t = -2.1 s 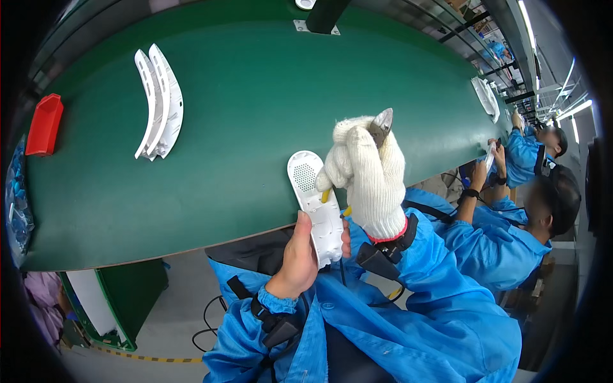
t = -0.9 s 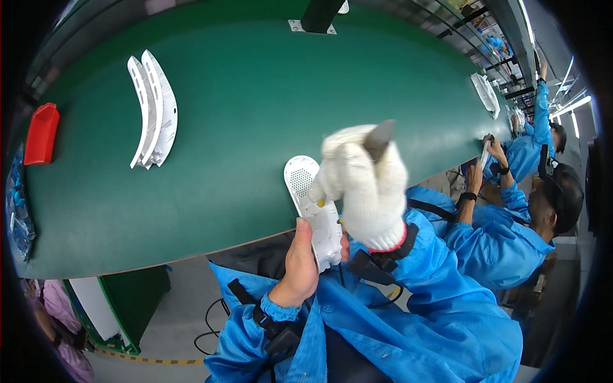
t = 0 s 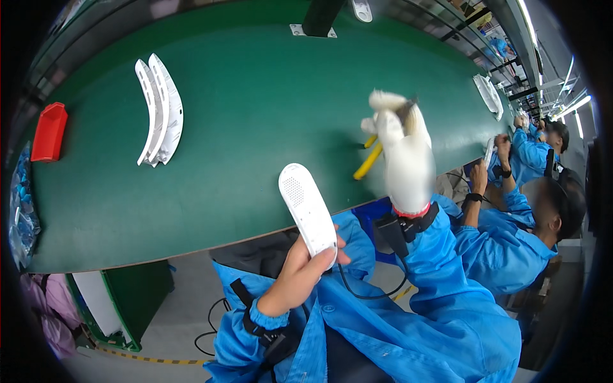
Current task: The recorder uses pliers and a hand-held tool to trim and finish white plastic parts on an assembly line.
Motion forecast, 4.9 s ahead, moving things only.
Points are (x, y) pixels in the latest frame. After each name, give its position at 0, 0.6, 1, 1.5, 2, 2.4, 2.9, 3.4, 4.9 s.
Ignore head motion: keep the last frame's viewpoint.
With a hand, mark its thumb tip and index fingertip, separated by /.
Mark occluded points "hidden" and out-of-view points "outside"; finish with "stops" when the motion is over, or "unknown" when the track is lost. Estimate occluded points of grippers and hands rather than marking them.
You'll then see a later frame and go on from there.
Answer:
yellow-handled cutting pliers: (388, 134) (379, 111) (398, 105) (392, 106) (330, 162) (334, 152) (336, 165) (331, 163) (329, 162)
curved white plastic shell: (308, 211) (293, 207) (308, 225) (293, 213) (303, 207) (303, 201) (296, 194) stops
left hand: (329, 247)/(335, 227) (289, 253)/(283, 216) (308, 248)/(319, 239) (311, 255)/(323, 238) (311, 242)/(322, 230) (310, 233)/(326, 231) (312, 231)/(326, 227) (312, 234)/(324, 233) (307, 230)/(322, 232)
right hand: (381, 115)/(380, 101) (370, 124)/(364, 113) (385, 119)/(392, 98) (407, 95)/(380, 87) (305, 155)/(297, 154) (312, 142)/(296, 138) (315, 154)/(299, 159) (306, 150)/(297, 151) (304, 154)/(297, 156)

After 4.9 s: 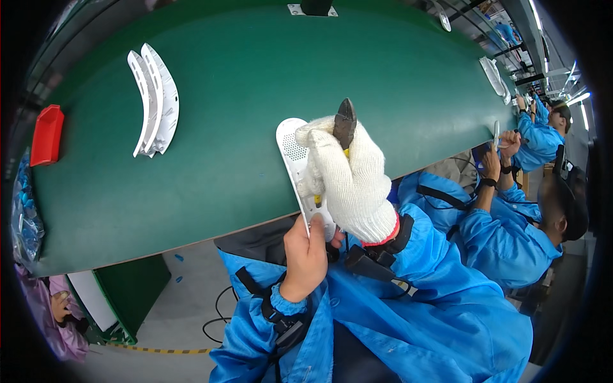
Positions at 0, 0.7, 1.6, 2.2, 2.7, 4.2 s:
yellow-handled cutting pliers: (342, 144) (377, 80) (379, 80) (377, 81) (385, 90) (305, 157)
curved white plastic shell: (303, 178) (199, 24) outside stops
curved white plastic shell: (147, 103) (147, 103) (142, 76) (222, 139) (305, 209) (303, 221)
left hand: (318, 215)/(332, 217) (163, 75)/(167, 59) (167, 108)/(145, 103) (203, 177)/(203, 154) (285, 226)/(328, 216) (279, 208)/(317, 197)
right hand: (315, 135)/(307, 137) (374, 59)/(359, 62) (374, 56)/(359, 61) (374, 55)/(359, 57) (376, 64)/(360, 67) (275, 150)/(266, 158)

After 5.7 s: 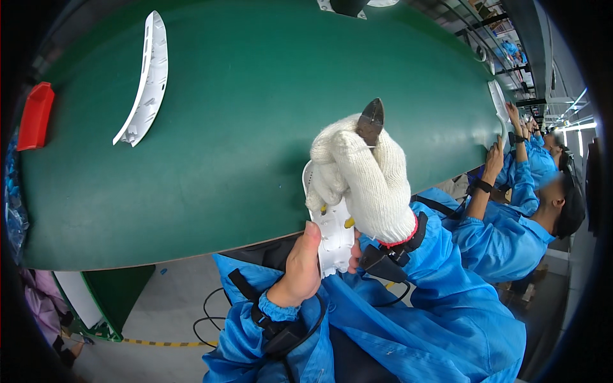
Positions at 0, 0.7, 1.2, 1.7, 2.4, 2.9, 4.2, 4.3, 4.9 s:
yellow-handled cutting pliers: (364, 144) (369, 200) (373, 141) (347, 141) (388, 132) (371, 141) (367, 137) stops
curved white plastic shell: (330, 220) (325, 218) (326, 214) (320, 215) (323, 190) (318, 171) (323, 181) (323, 181) (328, 182)
left hand: (304, 218)/(354, 228) (299, 220)/(334, 208) (306, 219)/(350, 218) (310, 222)/(337, 204) (326, 234)/(335, 223) (328, 217)/(335, 210) (327, 217)/(342, 224) (328, 217)/(342, 225) (331, 221)/(345, 226)
right hand: (338, 132)/(319, 147) (330, 186)/(318, 180) (352, 128)/(334, 138) (327, 125)/(316, 137) (368, 111)/(344, 122) (350, 127)/(336, 134) (345, 128)/(331, 139) (345, 128)/(332, 139) (349, 127)/(335, 132)

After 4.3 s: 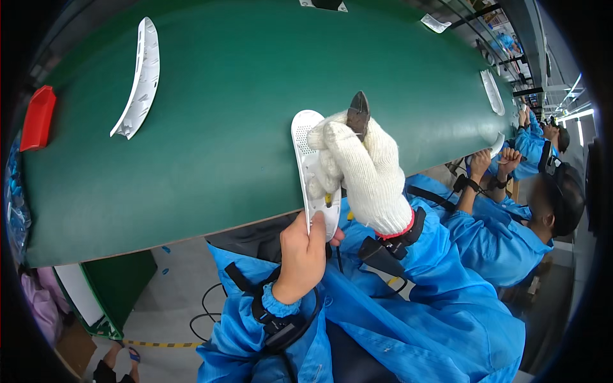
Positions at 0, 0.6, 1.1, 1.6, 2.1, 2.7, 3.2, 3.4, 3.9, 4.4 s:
yellow-handled cutting pliers: (354, 134) (358, 132) (369, 142) (366, 168) (357, 168) (383, 58) stops
curved white plastic shell: (314, 175) (320, 177) (314, 176) (305, 168) (305, 168) (308, 106) outside outside outside outside
curved white plastic shell: (145, 79) (145, 79) (145, 79) (145, 79) (145, 79) (145, 79) (147, 71) (148, 68) (150, 59) (204, 120)
left hand: (318, 212)/(332, 219) (322, 215)/(335, 220) (318, 211)/(333, 217) (312, 206)/(325, 207) (313, 203)/(323, 206) (242, 156)/(242, 137) outside outside (150, 87)/(131, 86) (187, 140)/(192, 136)
right hand: (333, 127)/(320, 137) (337, 126)/(323, 130) (348, 132)/(330, 139) (340, 162)/(324, 157) (331, 167)/(319, 162) (382, 34)/(367, 40) stops

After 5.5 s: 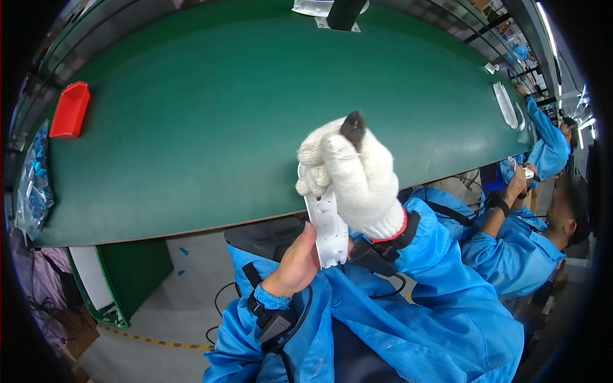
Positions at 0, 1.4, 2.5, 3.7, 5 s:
yellow-handled cutting pliers: (349, 142) (333, 137) (351, 130) (366, 119) (348, 132)
curved white plastic shell: (326, 215) (324, 216) (325, 207) (321, 192) (313, 178)
left hand: (305, 218)/(340, 213) (302, 209)/(337, 201) (303, 204)/(345, 202) (325, 237)/(334, 224) (320, 210)/(334, 206)
right hand: (331, 131)/(309, 146) (310, 125)/(301, 148) (335, 117)/(324, 137) (354, 103)/(336, 119) (328, 119)/(317, 125)

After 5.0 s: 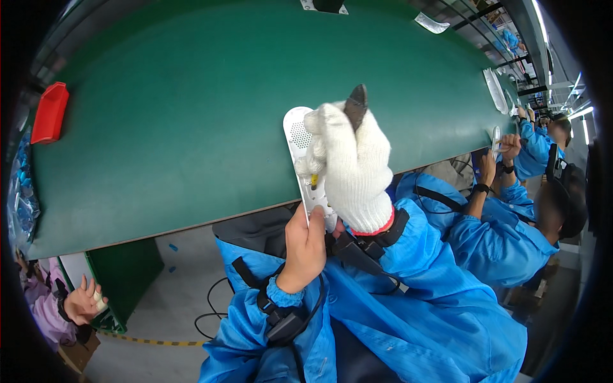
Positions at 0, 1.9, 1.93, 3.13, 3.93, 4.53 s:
yellow-handled cutting pliers: (350, 124) (392, 87) (391, 86) (377, 76) (170, 120) (60, 235)
curved white plastic shell: (308, 170) (270, 182) (255, 177) (43, 203) stops
left hand: (317, 205)/(330, 199) (255, 226)/(253, 211) (234, 224)/(232, 210) (151, 148)/(148, 121) (165, 151)/(161, 155) (64, 256)/(70, 252)
right hand: (328, 110)/(314, 115) (392, 59)/(375, 69) (393, 59)/(376, 68) (372, 56)/(358, 67) (190, 113)/(184, 103) (235, 71)/(223, 71)

